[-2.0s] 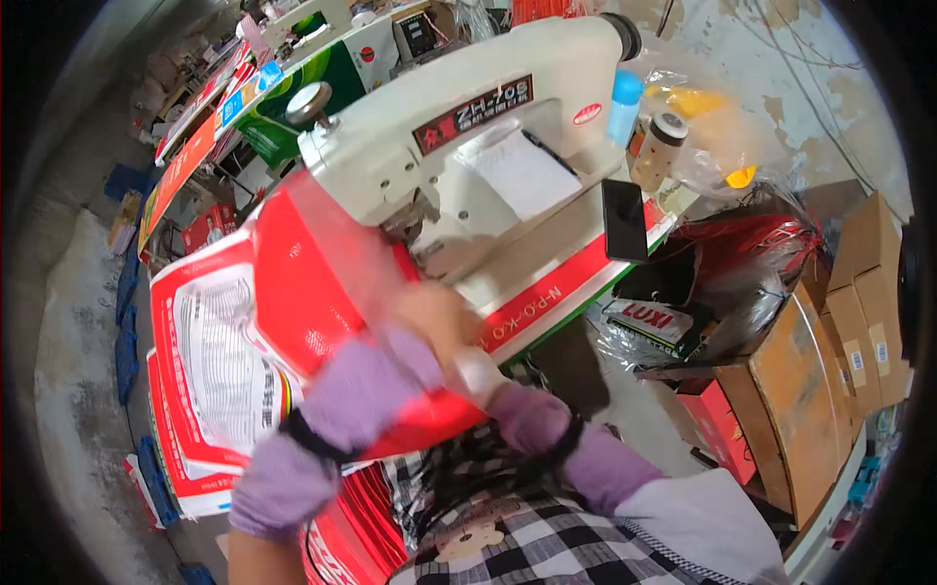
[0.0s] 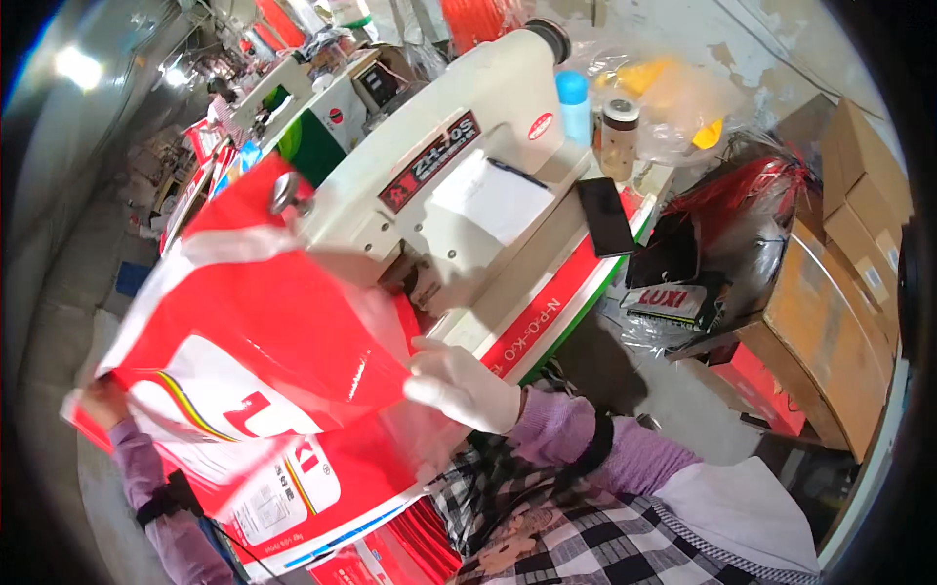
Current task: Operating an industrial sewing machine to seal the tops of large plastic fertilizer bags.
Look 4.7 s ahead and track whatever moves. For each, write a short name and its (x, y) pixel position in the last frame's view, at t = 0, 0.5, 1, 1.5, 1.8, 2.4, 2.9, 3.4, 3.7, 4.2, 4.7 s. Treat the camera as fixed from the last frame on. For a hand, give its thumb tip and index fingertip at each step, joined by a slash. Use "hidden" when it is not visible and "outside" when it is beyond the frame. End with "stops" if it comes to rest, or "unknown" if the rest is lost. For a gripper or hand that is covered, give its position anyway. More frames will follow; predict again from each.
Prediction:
red LUXI fertilizer bag: (249, 351) (287, 427) (279, 447) (306, 445) (315, 405) (282, 480) outside outside outside stops
red LUXI fertilizer bag: (300, 497) (300, 497) (300, 497) (300, 497) (300, 497) (300, 497) (300, 497) (300, 497) (240, 471) (247, 473) (237, 483)
left hand: (112, 388)/(107, 384) (476, 454)/(450, 405) (411, 337)/(403, 315) (437, 530)/(411, 510) (327, 525)/(313, 498) outside/(348, 574) outside outside (428, 461)/(405, 458) (389, 438)/(390, 437) (360, 458)/(364, 453)
right hand: (403, 390)/(405, 382) (456, 492)/(452, 478) (472, 473)/(495, 468) (501, 444)/(518, 440) (463, 444)/(470, 431) (382, 455)/(369, 427) (387, 539)/(370, 538) (419, 494)/(408, 486) (461, 531)/(456, 527) (386, 427)/(402, 426) (379, 470)/(377, 452)

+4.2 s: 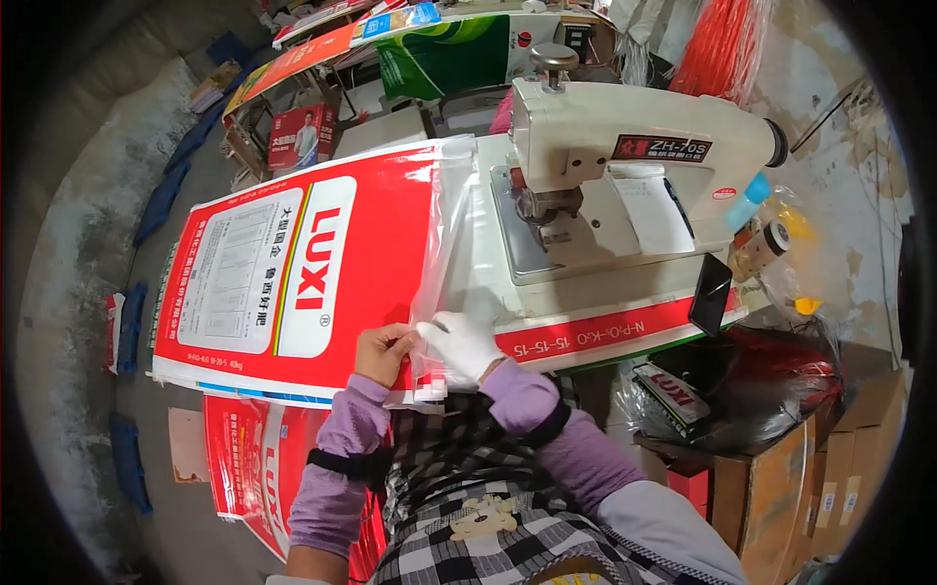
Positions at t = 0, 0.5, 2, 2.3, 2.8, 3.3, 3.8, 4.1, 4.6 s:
red LUXI fertilizer bag: (300, 275) (301, 273) (294, 280) (275, 329) (291, 319) (292, 333) (319, 303) (444, 317) (433, 311)
left hand: (414, 334)/(415, 335) (384, 336)/(390, 333) (379, 422)/(372, 417) (296, 516)/(300, 498) (270, 496)/(270, 491) (280, 507)/(277, 497) (247, 172)/(257, 158) (483, 202)/(502, 199) (488, 210)/(501, 208)
right hand: (429, 323)/(437, 333) (400, 360)/(410, 341) (388, 396)/(393, 396) (385, 362)/(390, 362) (474, 256)/(501, 226) (460, 263)/(463, 255) (481, 379)/(472, 360) (603, 435)/(603, 415) (563, 450)/(555, 438)

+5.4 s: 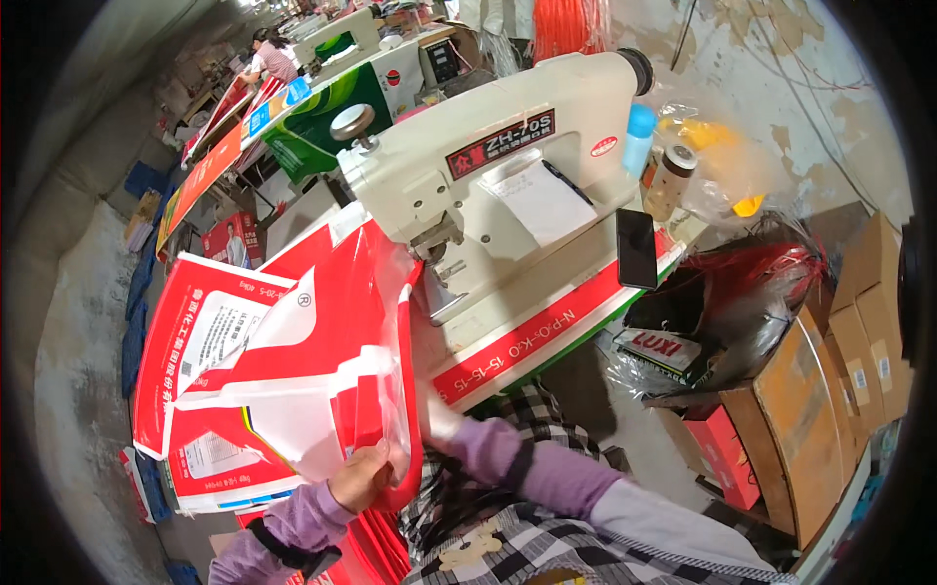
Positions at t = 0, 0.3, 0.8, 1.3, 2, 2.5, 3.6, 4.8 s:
red LUXI fertilizer bag: (293, 358) (340, 341) (362, 326) (336, 252) (344, 343) (345, 361) (320, 329) (279, 294)
left hand: (403, 453)/(418, 456) (446, 451)/(455, 448) (416, 417)/(426, 387) (395, 329)/(403, 315) (453, 432)/(448, 432) (465, 447)/(462, 452) (176, 387)/(156, 320) (222, 432)/(224, 426)
right hand: (411, 373)/(395, 370) (453, 400)/(441, 378) (484, 436)/(485, 386) (445, 293)/(447, 267) (477, 432)/(469, 417) (479, 407)/(476, 388) (470, 321)/(476, 323) (402, 368)/(412, 369)

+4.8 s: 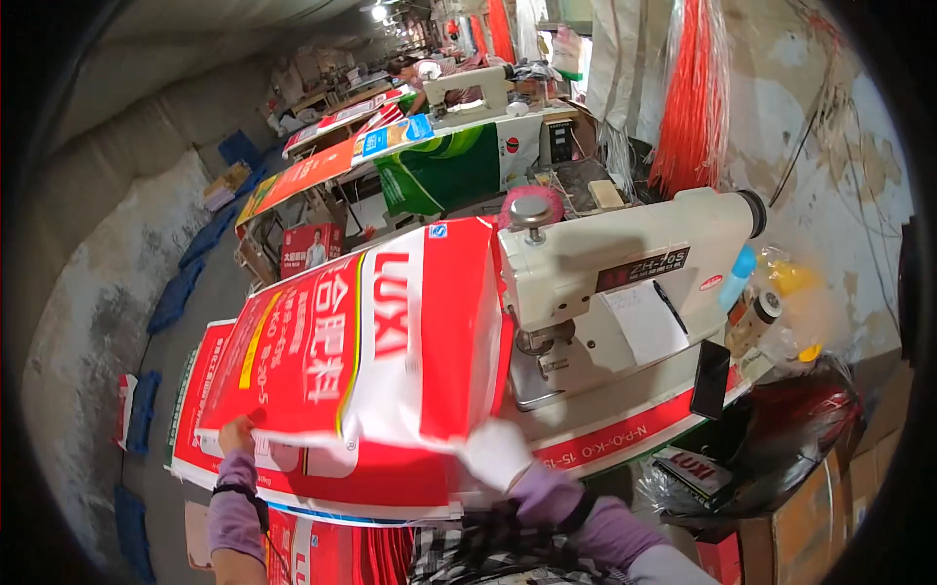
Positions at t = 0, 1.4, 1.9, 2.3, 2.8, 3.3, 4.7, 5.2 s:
red LUXI fertilizer bag: (359, 336) outside (294, 575) stops
red LUXI fertilizer bag: (329, 468) (329, 468) (329, 468) (329, 468) (339, 412) (287, 419) (306, 429) (316, 424)
left hand: (242, 435)/(245, 430) outside outside (419, 526)/(403, 506) (450, 454)/(452, 458) (400, 464)/(401, 465) (437, 458)/(416, 431) (399, 456)/(396, 469)
right hand: (471, 444)/(477, 447) (376, 518)/(360, 511) (422, 517)/(419, 515) (432, 584)/(425, 579) (483, 437)/(492, 440) (432, 466)/(445, 450) (423, 477)/(433, 477) (418, 514)/(417, 508)

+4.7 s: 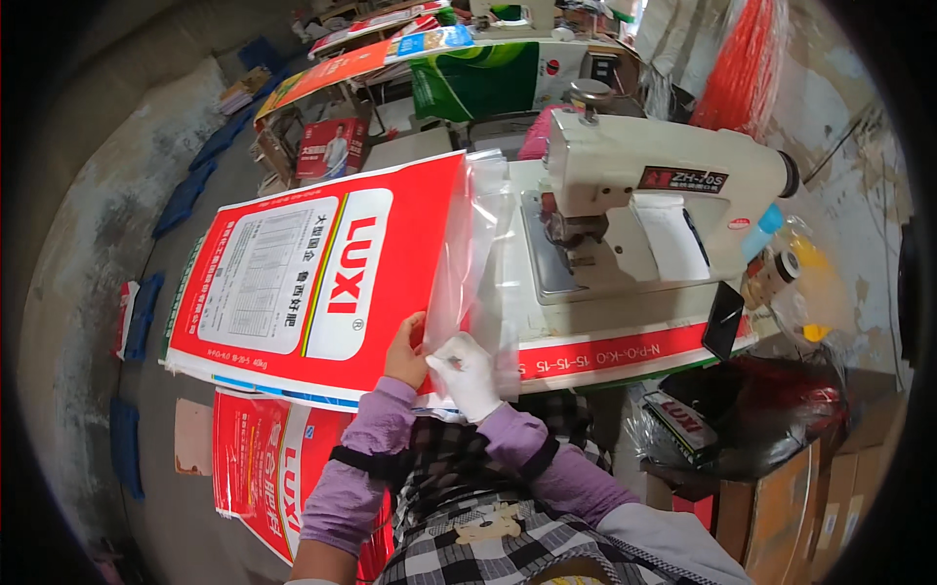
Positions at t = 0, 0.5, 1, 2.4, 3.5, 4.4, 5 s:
red LUXI fertilizer bag: (322, 278) (324, 277) (309, 309) (248, 349) (420, 327) (396, 276) (402, 254)
left hand: (446, 345)/(428, 314) (408, 335)/(402, 351) (346, 462)/(342, 458) (159, 319)/(159, 315) (514, 236)/(518, 236) (515, 410)/(513, 417) (489, 418)/(497, 394)
right hand: (431, 359)/(441, 360) (421, 400)/(420, 392) (390, 375)/(398, 377) (382, 404)/(376, 386) (582, 464)/(578, 461) (560, 330)/(527, 323) (534, 351)/(552, 319)

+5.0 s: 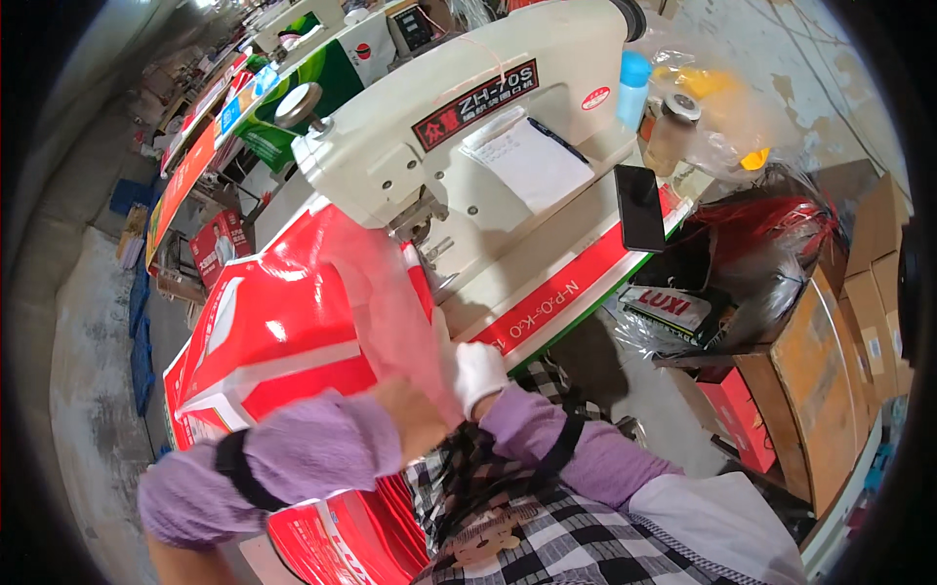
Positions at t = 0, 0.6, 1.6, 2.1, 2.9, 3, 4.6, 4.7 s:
red LUXI fertilizer bag: (300, 329) (291, 333) (312, 306) (318, 362) (311, 387) (296, 385) (342, 569) (326, 558)
left hand: (418, 464)/(415, 436) (458, 480)/(446, 469) (310, 388)/(329, 370) (234, 480)/(181, 410) (284, 523)/(264, 501) (281, 516)/(262, 493) outside (397, 564)/(383, 559)
right hand: (444, 360)/(443, 318) (417, 316)/(419, 290) (440, 340)/(433, 294) (435, 317)/(437, 305) (474, 422)/(461, 409) (470, 432)/(456, 416) (381, 469)/(369, 454) (393, 475)/(380, 458)

